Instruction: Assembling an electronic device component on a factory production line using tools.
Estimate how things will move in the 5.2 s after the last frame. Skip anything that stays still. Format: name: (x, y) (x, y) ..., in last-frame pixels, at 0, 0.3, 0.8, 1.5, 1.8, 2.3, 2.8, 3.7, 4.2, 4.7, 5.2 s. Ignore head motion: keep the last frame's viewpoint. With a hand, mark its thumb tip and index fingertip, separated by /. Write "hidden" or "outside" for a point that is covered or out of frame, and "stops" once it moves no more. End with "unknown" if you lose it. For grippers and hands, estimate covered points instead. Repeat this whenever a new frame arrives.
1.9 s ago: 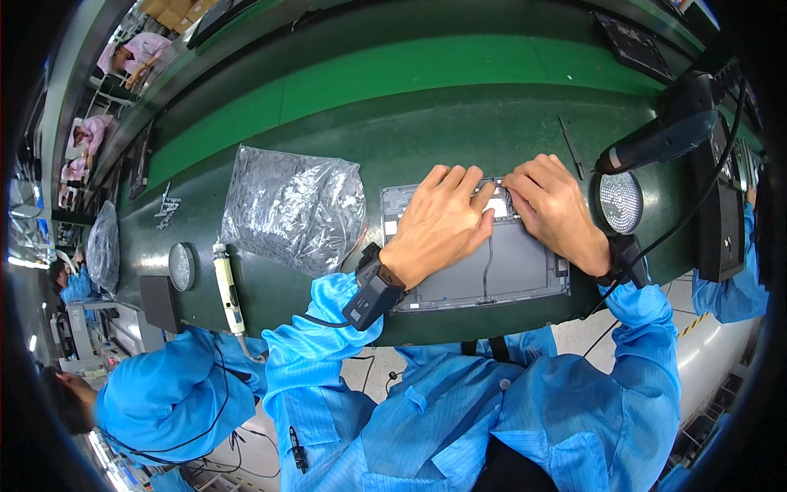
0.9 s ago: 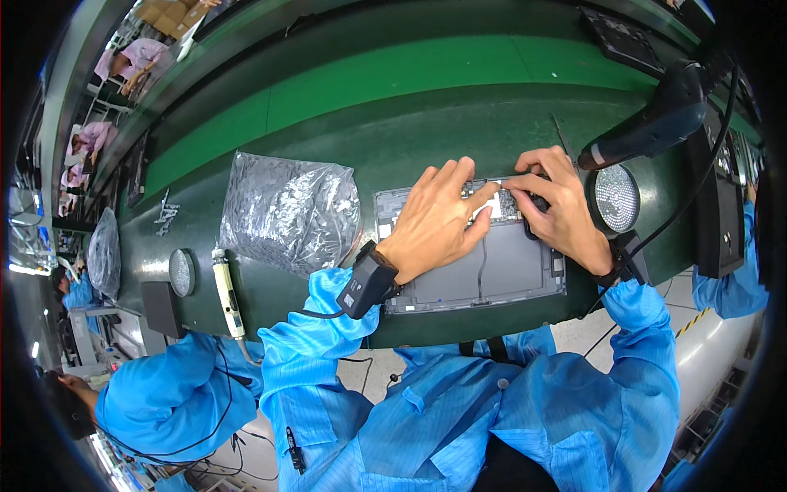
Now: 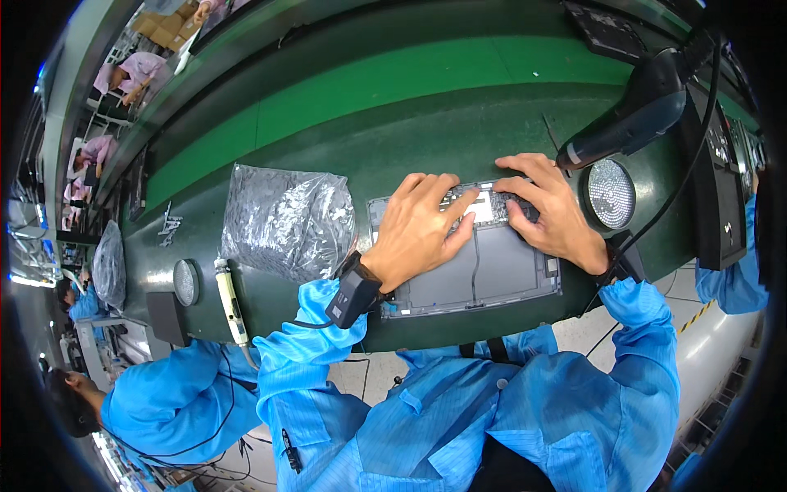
grey tablet chassis: (467, 250) (467, 250) (467, 250) (448, 239) (394, 112) (371, 60) (352, 63) stops
grey tablet chassis: (606, 33) (606, 33) (606, 33) (606, 33) (606, 33) (606, 33) (573, 31) (466, 232) (470, 236) stops
left hand: (468, 216)/(475, 195) (469, 215)/(476, 192) (469, 219)/(477, 192) (363, 218)/(350, 210) (305, 101)/(316, 107) (310, 37)/(306, 40) (527, 22)/(527, 24) (397, 267)/(392, 250) (342, 212)/(336, 208) (327, 211)/(321, 207) (340, 217)/(338, 204)
right hand: (515, 206)/(503, 188) (506, 207)/(490, 188) (508, 206)/(491, 188) (532, 237)/(536, 208) (604, 204)/(598, 200) (620, 97)/(619, 96) (605, 41)/(611, 51) (575, 224)/(562, 226) (555, 222)/(552, 228) (510, 212)/(507, 215) (494, 215)/(492, 218)

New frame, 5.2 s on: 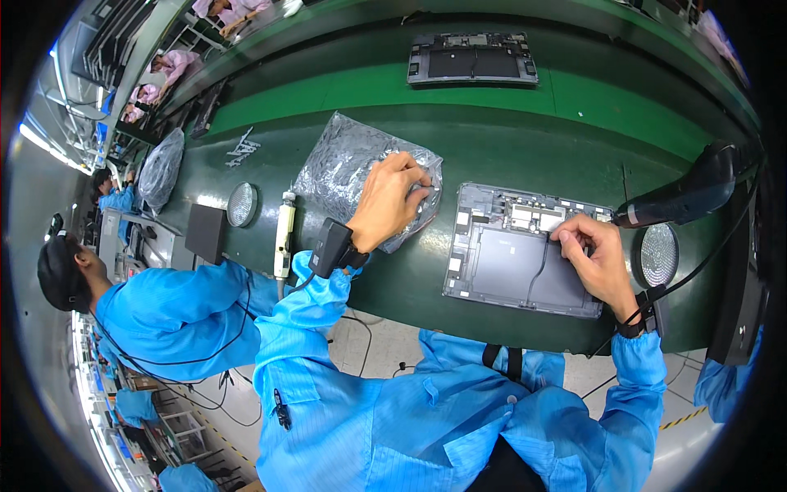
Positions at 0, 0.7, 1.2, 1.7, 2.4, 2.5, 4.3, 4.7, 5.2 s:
black electric screwdriver: (686, 193) (686, 193) (686, 193) (686, 193) (686, 193) (686, 193) (720, 247) (718, 251) (688, 188)
small metal bracket: hidden (535, 225) (580, 265) (584, 231) (583, 232) (583, 232) hidden hidden hidden
left hand: (422, 193)/(425, 180) (518, 223)/(520, 215) (552, 280)/(575, 265) (555, 254)/(570, 225) (556, 261)/(581, 231) (557, 260)/(582, 231) (541, 255)/(571, 230) (541, 257)/(571, 231) (557, 261)/(579, 231)
right hand: (561, 236)/(558, 239) (548, 242)/(552, 219) (583, 277)/(586, 270) (595, 245)/(596, 234) (593, 250)/(593, 235) (593, 249)/(593, 234) (699, 225)/(693, 226) (697, 226)/(691, 228) (652, 174)/(642, 171)

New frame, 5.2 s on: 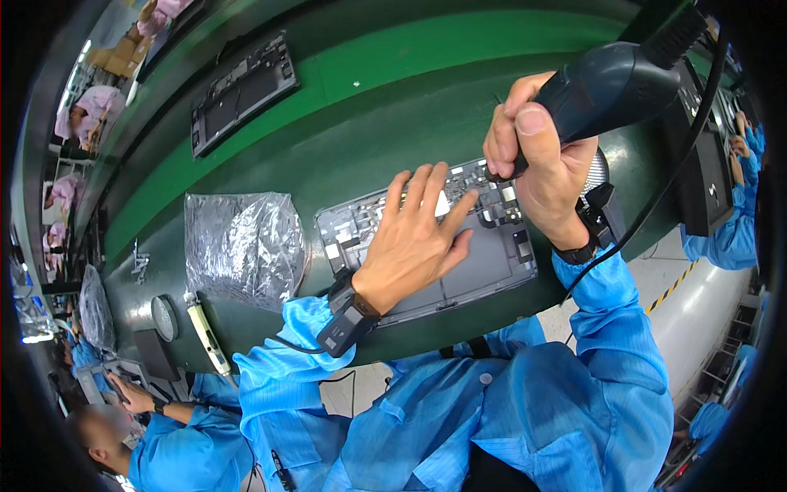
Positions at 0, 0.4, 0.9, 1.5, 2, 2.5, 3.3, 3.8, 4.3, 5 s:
black electric screwdriver: (590, 101) (567, 104) (564, 108) (564, 110) (561, 112) (557, 111) (664, 124) (652, 136) (673, 146) (666, 153)
right hand: (526, 105)/(512, 103) (505, 115)/(490, 115) (502, 117)/(491, 117) (485, 122)/(481, 122) (478, 125)/(479, 124) (476, 127)/(480, 124) (632, 113)/(629, 87) (621, 123)/(612, 111) (655, 125)/(643, 122) (635, 131)/(628, 141)

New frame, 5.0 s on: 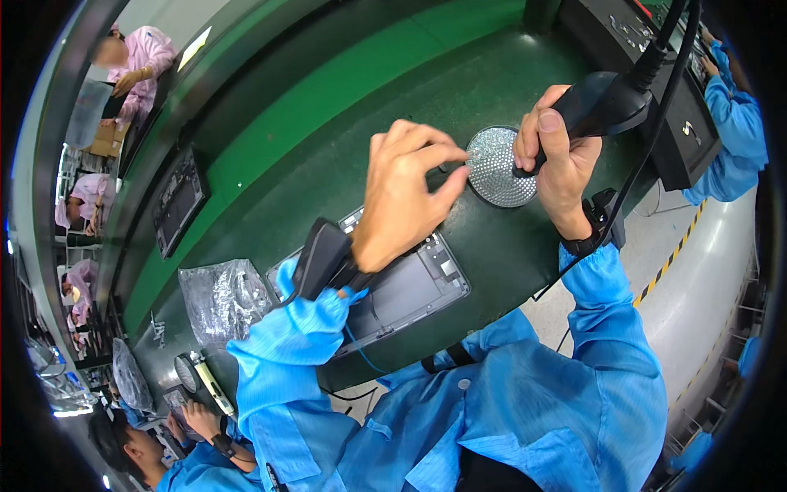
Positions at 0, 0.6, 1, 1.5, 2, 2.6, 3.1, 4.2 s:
black electric screwdriver: (593, 113) (566, 117) (429, 155) (253, 216) (246, 228) (250, 237) (236, 248) (237, 238)
left hand: (460, 171)/(462, 158) (381, 229)/(384, 216) (397, 257)/(402, 228) (401, 223)/(371, 207) (403, 220)/(372, 210) (404, 219)/(376, 210) stops
right hand: (536, 106)/(534, 120) (532, 109)/(531, 123) (532, 89)/(496, 66) (370, 154)/(368, 138) (365, 157)/(367, 146) (354, 175)/(360, 163) (353, 170)/(363, 170) (366, 156)/(367, 149)

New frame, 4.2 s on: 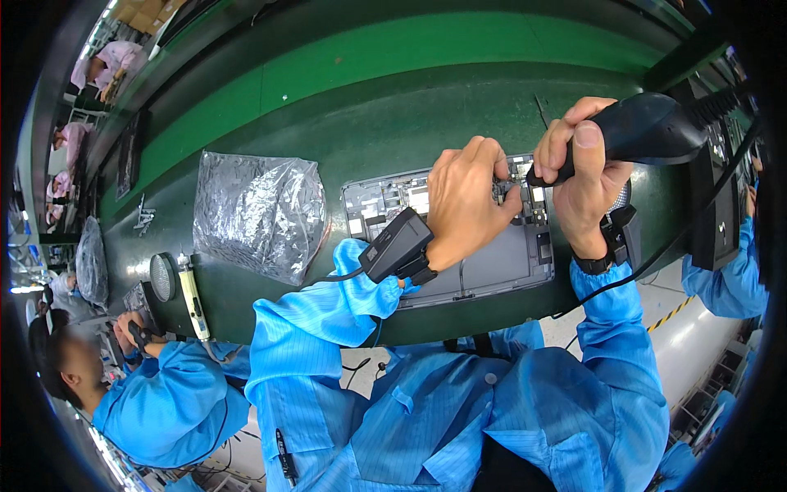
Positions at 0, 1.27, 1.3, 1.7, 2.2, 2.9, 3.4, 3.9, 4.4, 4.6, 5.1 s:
black electric screwdriver: (630, 133) (619, 133) (619, 134) (619, 134) (620, 134) (643, 74) (654, 110) stops
left hand: (510, 190)/(495, 173) (509, 190)/(496, 175) (509, 190)/(496, 175) (509, 189)/(498, 175) (509, 187)/(498, 172) (494, 207)/(509, 186) (443, 183)/(440, 165) (464, 181)/(460, 164) (486, 166)/(480, 159) (481, 169)/(477, 160) (473, 166)/(472, 157)
right hand: (578, 121)/(567, 114) (556, 118)/(556, 126) (555, 117)/(556, 126) (554, 118)/(562, 135) (555, 116)/(561, 136) (626, 94)/(653, 71) (481, 184)/(476, 165) (478, 168)/(482, 158) (496, 159)/(492, 153) stops

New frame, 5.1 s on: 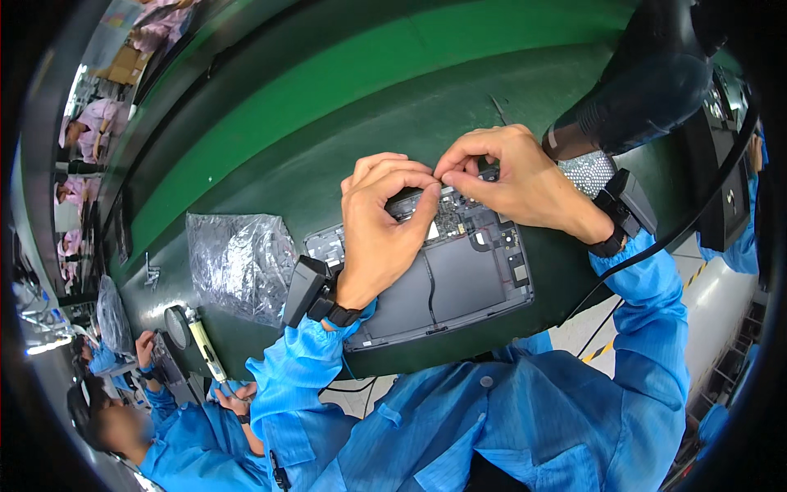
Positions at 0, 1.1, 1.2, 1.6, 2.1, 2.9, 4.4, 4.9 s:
left hand: (432, 192)/(430, 183) (439, 192)/(434, 185) (437, 189)/(432, 183) (435, 191)/(432, 185) (434, 214)/(425, 206) (429, 232)/(420, 201) (428, 230)/(423, 194) (427, 232)/(423, 194)
right hand: (452, 181)/(447, 172) (448, 180)/(444, 170) (449, 179)/(446, 170) (451, 185)/(452, 176) (445, 200)/(445, 192) (435, 183)/(433, 177) (428, 177)/(437, 169) (427, 178)/(436, 172)

